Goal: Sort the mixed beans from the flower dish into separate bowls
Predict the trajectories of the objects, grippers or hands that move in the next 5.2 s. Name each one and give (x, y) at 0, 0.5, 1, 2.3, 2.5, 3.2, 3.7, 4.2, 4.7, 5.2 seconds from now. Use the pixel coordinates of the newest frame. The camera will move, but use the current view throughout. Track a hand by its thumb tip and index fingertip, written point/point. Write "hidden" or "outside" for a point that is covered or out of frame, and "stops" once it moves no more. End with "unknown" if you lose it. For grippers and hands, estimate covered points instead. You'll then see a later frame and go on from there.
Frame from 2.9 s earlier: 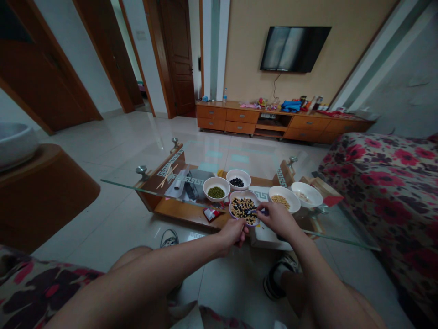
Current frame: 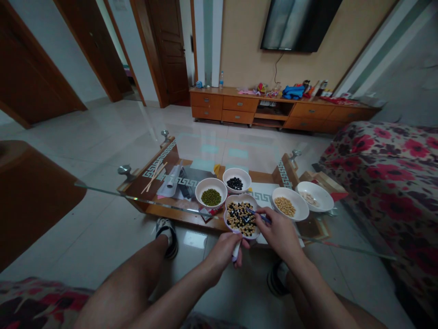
left hand: (241, 231)/(248, 247) (240, 234)/(248, 247) (246, 235)/(258, 243) (242, 237)/(249, 253) stops

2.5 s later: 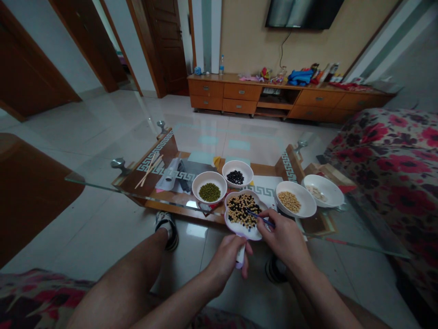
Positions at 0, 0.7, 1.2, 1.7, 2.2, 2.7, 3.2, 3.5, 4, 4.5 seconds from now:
right hand: (259, 219)/(259, 218) (262, 217)/(261, 215) (261, 216)/(260, 214) (261, 216)/(260, 215) (262, 216)/(260, 215) (263, 213)/(262, 211) (262, 213)/(262, 211) (262, 213)/(261, 211) (261, 212)/(260, 210) (260, 211)/(259, 209)

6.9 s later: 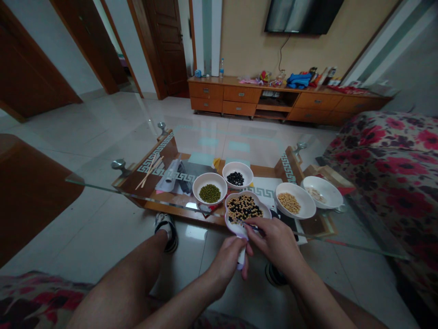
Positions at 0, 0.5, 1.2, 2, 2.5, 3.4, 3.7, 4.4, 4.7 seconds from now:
purple tweezers: (252, 226) (252, 226) (263, 218) (294, 207) (263, 219) (261, 220) (261, 220) (303, 209) (300, 208)
right hand: (249, 227)/(245, 223) (248, 226)/(244, 223) (261, 219)/(257, 213) (290, 206)/(291, 203) (262, 221)/(258, 218) (260, 221)/(257, 218) (260, 221)/(256, 218) (299, 206)/(302, 204) (297, 207)/(300, 204)

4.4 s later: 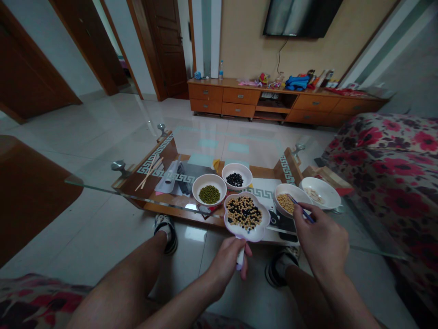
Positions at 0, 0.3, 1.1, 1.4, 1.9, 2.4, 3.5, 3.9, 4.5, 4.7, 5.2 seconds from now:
purple tweezers: (301, 209) (298, 208) (262, 222) (264, 223) (267, 227) (266, 227) (265, 226) (271, 219) (294, 211) (277, 214) (265, 223)
right hand: (298, 207)/(301, 204) (295, 207)/(299, 204) (260, 224)/(257, 221) (261, 224)/(259, 223) (265, 228)/(264, 228) (264, 227)/(261, 227) (265, 226)/(262, 227) (268, 220)/(266, 218) (292, 210)/(294, 207) (274, 216)/(273, 213) (263, 225)/(259, 222)

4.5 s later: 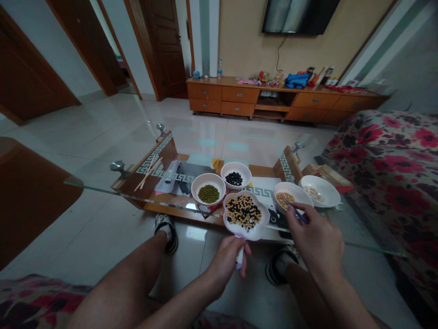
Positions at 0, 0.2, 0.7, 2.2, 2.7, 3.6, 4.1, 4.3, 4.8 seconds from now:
purple tweezers: (294, 209) (276, 213) (264, 222) (261, 223) (265, 219) (266, 216) (258, 223) (258, 222) (253, 228)
right hand: (291, 208)/(293, 205) (273, 214)/(273, 211) (262, 223)/(259, 221) (260, 224)/(256, 223) (264, 220)/(260, 217) (263, 218)/(261, 214) (257, 225)/(253, 222) (256, 225)/(253, 222) (252, 230)/(248, 226)

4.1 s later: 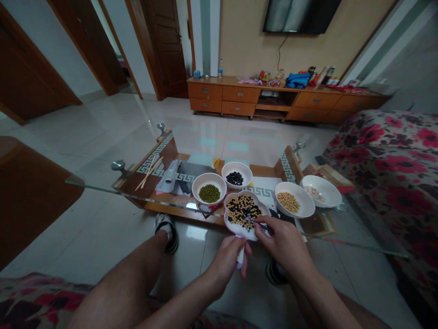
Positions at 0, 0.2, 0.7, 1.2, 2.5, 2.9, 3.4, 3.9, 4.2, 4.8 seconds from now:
purple tweezers: (259, 223) (259, 222) (254, 228) (254, 228) (256, 227) (296, 208) (295, 209) (258, 222) (254, 225) (253, 225)
right hand: (258, 224)/(254, 222) (257, 225)/(254, 222) (253, 230)/(249, 226) (253, 230)/(249, 226) (255, 230)/(250, 226) (293, 206)/(295, 204) (291, 206)/(294, 203) (256, 224)/(252, 221) (252, 227)/(248, 223) (252, 228)/(247, 224)

